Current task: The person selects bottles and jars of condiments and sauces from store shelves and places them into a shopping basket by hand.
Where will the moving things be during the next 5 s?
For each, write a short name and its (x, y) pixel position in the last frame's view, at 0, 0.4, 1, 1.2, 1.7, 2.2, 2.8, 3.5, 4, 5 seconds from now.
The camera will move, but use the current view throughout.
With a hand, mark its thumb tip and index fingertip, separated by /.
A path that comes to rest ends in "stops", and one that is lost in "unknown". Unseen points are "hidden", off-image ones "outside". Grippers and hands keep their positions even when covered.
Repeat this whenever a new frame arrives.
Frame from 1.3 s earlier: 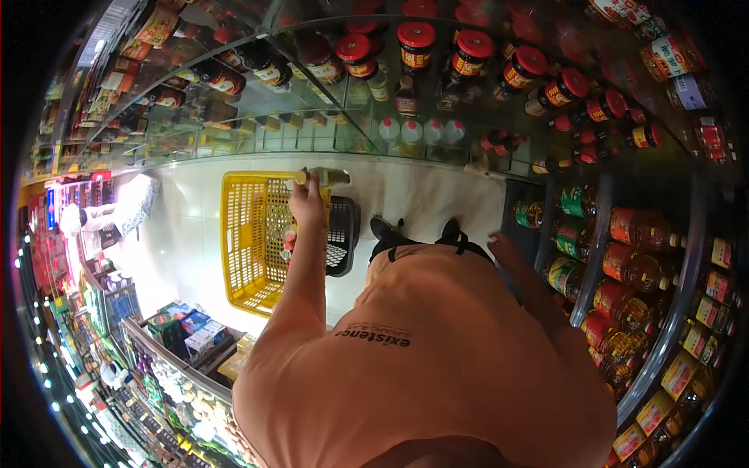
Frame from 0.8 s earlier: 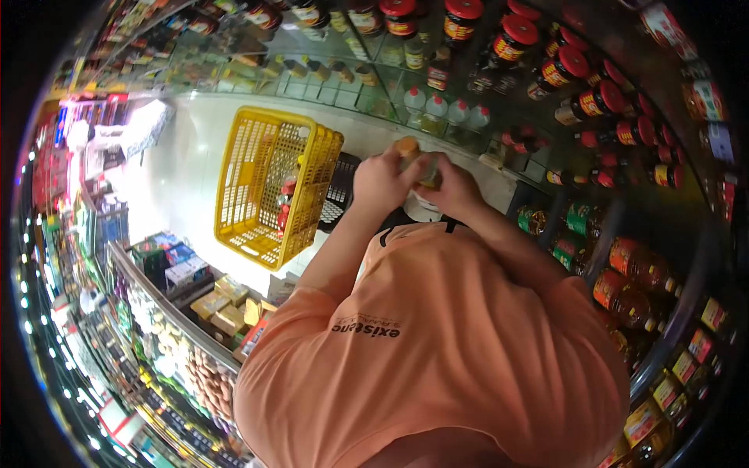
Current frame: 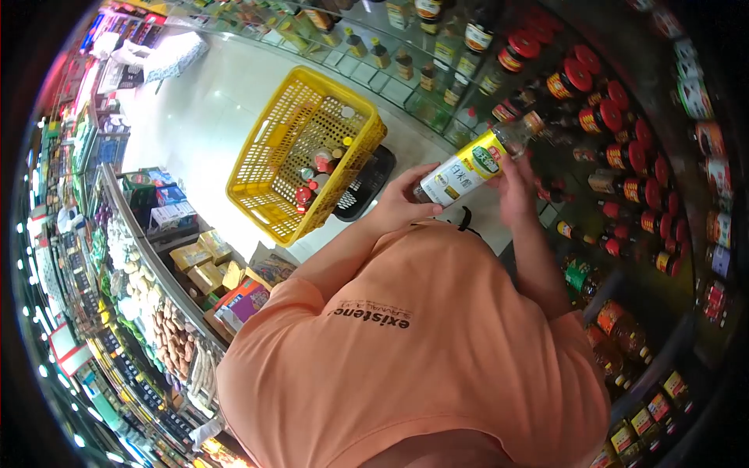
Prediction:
clear vinegar bottle with yellow and white label: (473, 165) (406, 146) (275, 112) (275, 108) hidden hidden hidden hidden hidden hidden
left hand: (440, 212)/(439, 166) (373, 169)/(376, 141) (274, 105)/(267, 102) (278, 110)/(271, 106) (318, 132)/(315, 131) (323, 146)/(322, 145) (326, 133)/(320, 126) (412, 214)/(410, 204) (277, 158)/(275, 150) (410, 191)/(407, 182)
right hand: (502, 153)/(499, 139) (421, 135)/(430, 113) (318, 128)/(324, 97) (373, 140)/(378, 122) (469, 242)/(473, 240) (474, 249)/(477, 251) (545, 243)/(544, 237) unknown

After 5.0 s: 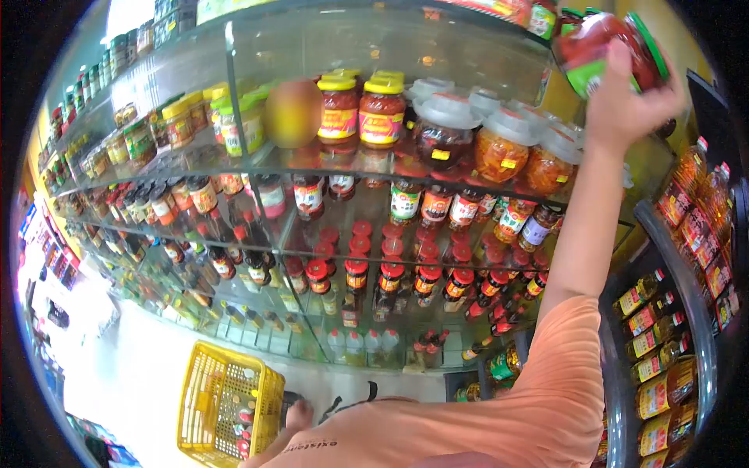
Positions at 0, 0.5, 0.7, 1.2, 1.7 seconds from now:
green-lidded jar of pickled red peppers: (609, 56) (354, 285) (298, 307) (229, 324) (219, 340)
left hand: (311, 407)/(307, 403) (326, 358)/(315, 310) (277, 355)/(281, 296) (196, 346)/(243, 330) (197, 358)/(202, 337)
right hand: (617, 41)/(655, 53) (332, 311)/(354, 259) (276, 336)/(282, 290) (221, 335)/(223, 277) (216, 364)/(207, 320)

